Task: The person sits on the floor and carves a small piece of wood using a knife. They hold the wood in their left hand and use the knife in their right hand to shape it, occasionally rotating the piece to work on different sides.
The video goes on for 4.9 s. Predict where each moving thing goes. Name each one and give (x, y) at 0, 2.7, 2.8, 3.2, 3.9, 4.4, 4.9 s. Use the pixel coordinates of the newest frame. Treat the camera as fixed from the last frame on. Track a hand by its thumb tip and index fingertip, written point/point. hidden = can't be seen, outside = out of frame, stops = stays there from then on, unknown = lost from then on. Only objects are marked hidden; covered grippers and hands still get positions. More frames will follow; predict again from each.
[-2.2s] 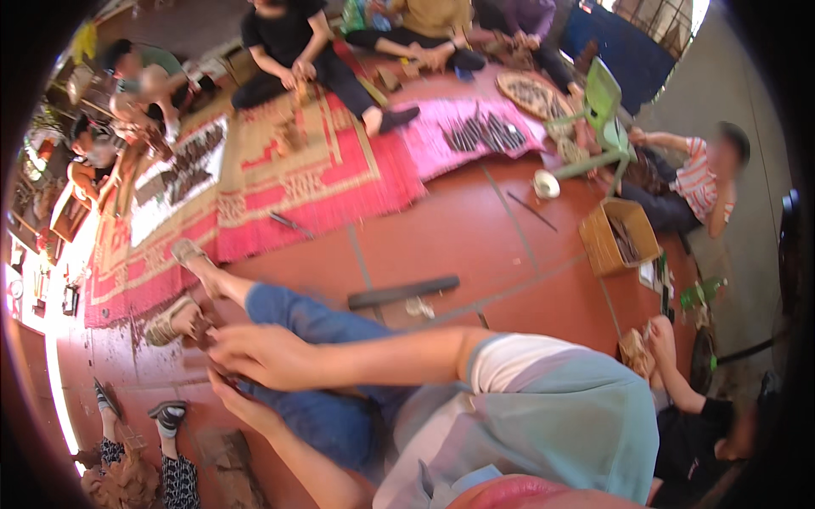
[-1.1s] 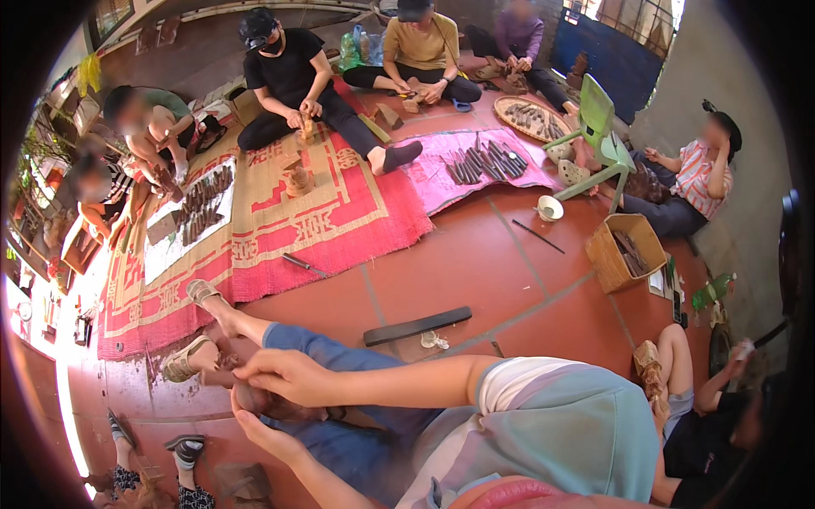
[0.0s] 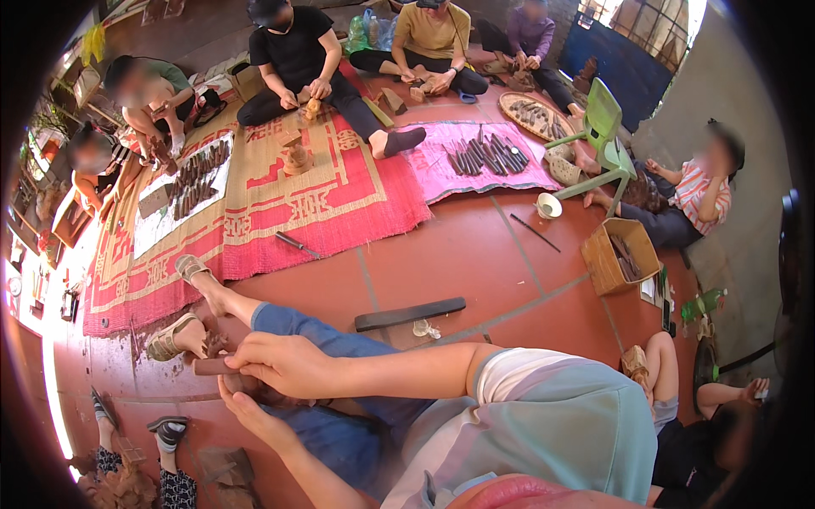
flat brown knife-like shaping tool: (216, 366) hidden hidden hidden (292, 279) (234, 367) (255, 372)

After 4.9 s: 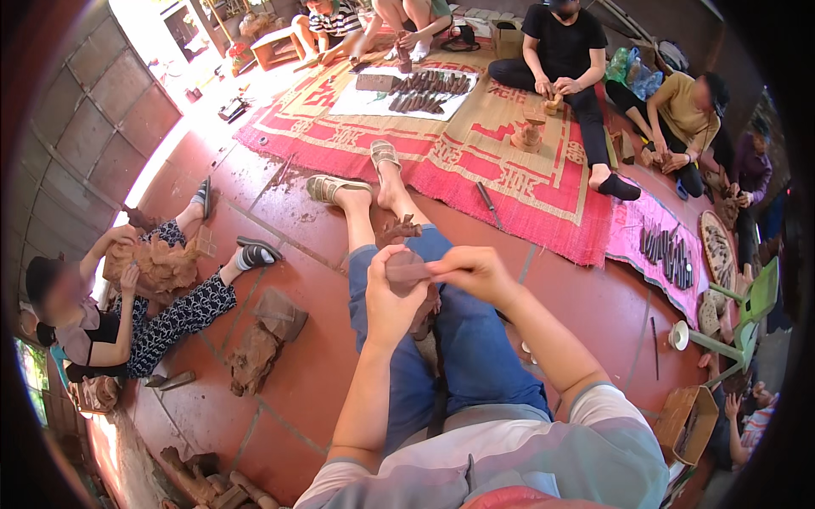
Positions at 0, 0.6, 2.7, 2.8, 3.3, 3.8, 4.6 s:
flat brown knife-like shaping tool: (410, 272) (421, 226) (402, 227) (420, 227) (440, 219) (499, 184) (445, 216)
right hand: (448, 269)/(441, 260) (452, 216)/(443, 207) (451, 218)/(446, 206) (465, 214)/(460, 204) (475, 214)/(469, 204) (505, 190)/(502, 181) (465, 219)/(461, 211)

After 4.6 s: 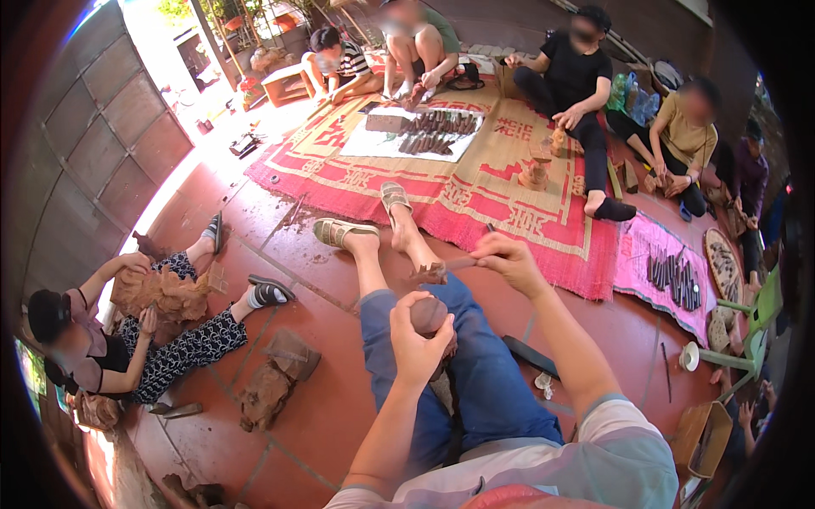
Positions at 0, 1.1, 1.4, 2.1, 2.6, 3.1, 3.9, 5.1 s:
flat brown knife-like shaping tool: (456, 263) (453, 248) (464, 249) (457, 263) (485, 248) (473, 242) (471, 248) (447, 279)
left hand: (446, 319)/(423, 297) (446, 320)/(421, 299) (339, 277)/(334, 262) (445, 316)/(402, 271) stops
right hand: (475, 265)/(471, 258) (481, 258)/(479, 246) (477, 260)/(477, 250) (477, 258)/(475, 248) (502, 256)/(502, 248) (488, 252)/(487, 242) (485, 253)/(485, 244) (475, 275)/(473, 266)

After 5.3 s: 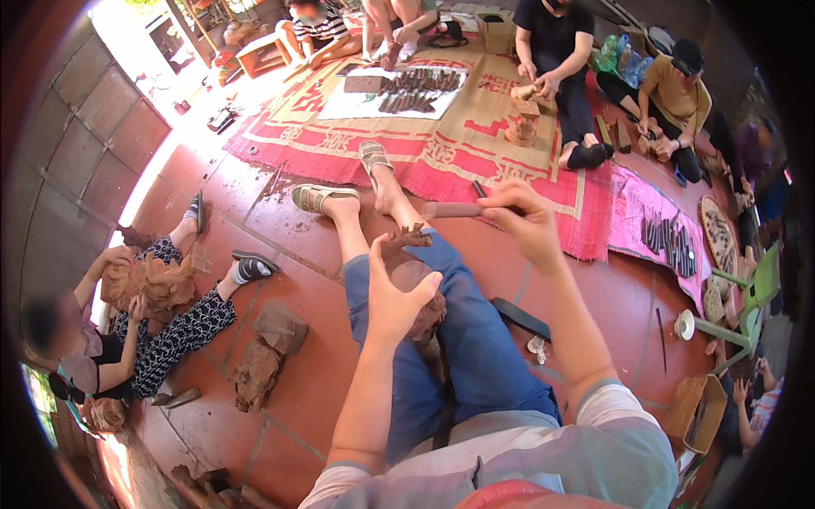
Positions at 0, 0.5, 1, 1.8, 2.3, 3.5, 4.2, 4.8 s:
flat brown knife-like shaping tool: (453, 210) (418, 236) (426, 249) (409, 239) (468, 242) (454, 238) (422, 220) (415, 248)
right hand: (480, 219)/(479, 209) (444, 239)/(442, 235) (449, 250)/(449, 244) (441, 245)/(441, 236) (486, 240)/(489, 235) (481, 242)/(480, 229) (453, 236)/(455, 222) (443, 260)/(441, 249)

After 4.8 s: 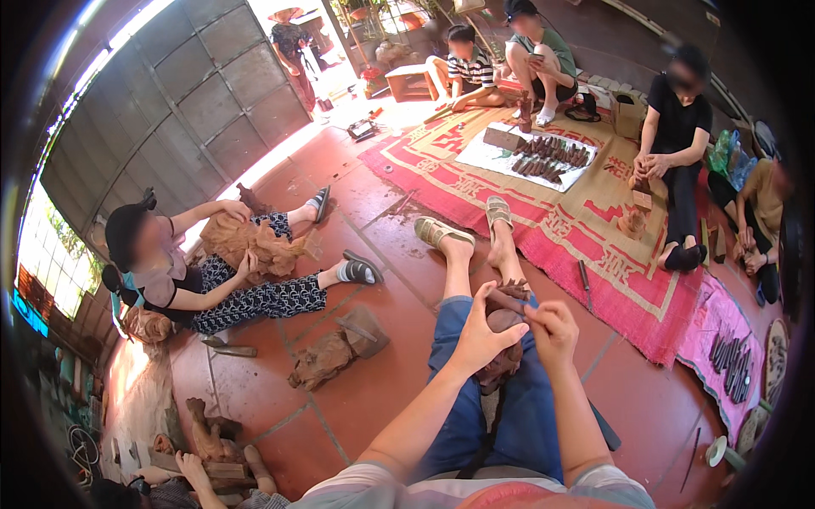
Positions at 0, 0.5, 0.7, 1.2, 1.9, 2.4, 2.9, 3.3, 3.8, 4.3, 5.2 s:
flat brown knife-like shaping tool: (511, 303) (524, 297) (551, 309) (558, 288) (531, 343) (528, 341) (526, 344) (528, 339) (562, 330) (535, 305) (554, 300)
left hand: (521, 329)/(491, 284) (524, 326)/(493, 284) (521, 331)/(492, 288) (525, 329)/(493, 284) (522, 330)/(489, 282) (522, 331)/(491, 282) outside (518, 153)/(515, 133) (521, 277)/(520, 257) (488, 284)/(503, 286) (490, 285)/(506, 288)
right hand: (530, 320)/(531, 310) (535, 314)/(538, 306) (556, 323)/(561, 315) (565, 306)/(566, 298) (539, 357)/(536, 350) (536, 357)/(533, 351) (534, 362)/(532, 354) (533, 357)/(533, 346) (566, 346)/(563, 338) (553, 316)/(554, 309) (561, 314)/(563, 305)

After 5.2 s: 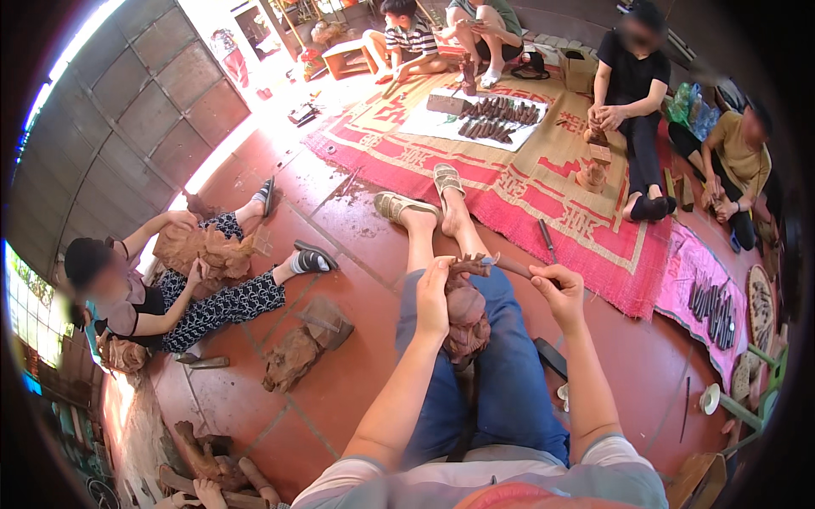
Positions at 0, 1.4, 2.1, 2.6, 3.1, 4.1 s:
carved reddish-brown wooden figurine: (465, 310) (458, 311) (457, 312) (456, 309) (456, 309) (435, 326)
flat brown knife-like shaping tool: (513, 267) (498, 250) (484, 280) (525, 270) (568, 310) (600, 332)
left hand: (440, 260)/(458, 260) (431, 263)/(450, 261) (428, 264)/(445, 256) (424, 265)/(444, 259) (423, 252)/(441, 246) (377, 274)/(387, 266)
right hand: (523, 282)/(524, 272) (514, 274)/(512, 263) (497, 290)/(494, 281) (534, 287)/(533, 282) (578, 326)/(576, 323) (601, 356)/(596, 349)

